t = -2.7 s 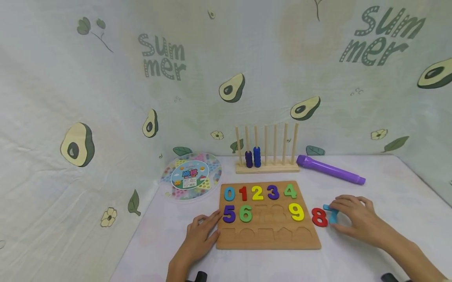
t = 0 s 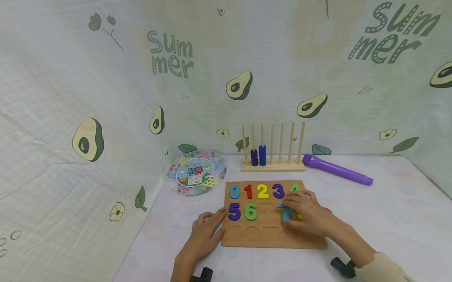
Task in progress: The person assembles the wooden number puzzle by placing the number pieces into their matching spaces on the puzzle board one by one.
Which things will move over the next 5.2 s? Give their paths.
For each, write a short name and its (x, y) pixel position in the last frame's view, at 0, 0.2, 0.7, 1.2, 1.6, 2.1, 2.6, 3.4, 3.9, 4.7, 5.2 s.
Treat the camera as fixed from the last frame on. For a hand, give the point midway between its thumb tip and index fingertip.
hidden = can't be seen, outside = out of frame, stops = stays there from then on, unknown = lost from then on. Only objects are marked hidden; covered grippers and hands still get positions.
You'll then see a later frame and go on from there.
light blue number 7 piece: (285, 211) (281, 211) (274, 210) (269, 210) stops
right hand: (284, 217) (281, 217) (273, 217) (268, 216) (266, 216) (272, 214) (289, 219) (310, 222) (319, 222) (329, 224) (329, 221)

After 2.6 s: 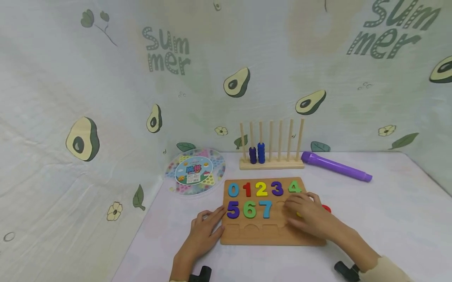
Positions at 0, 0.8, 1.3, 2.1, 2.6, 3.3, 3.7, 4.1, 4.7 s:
red number 8 piece: (326, 211) (326, 211) (326, 211) (326, 214) (325, 212) (321, 209) (316, 209) (310, 210) (301, 209)
right hand: (288, 217) (309, 220) (318, 219) (328, 222) (328, 219) (324, 216) (319, 215) (313, 216) (304, 215)

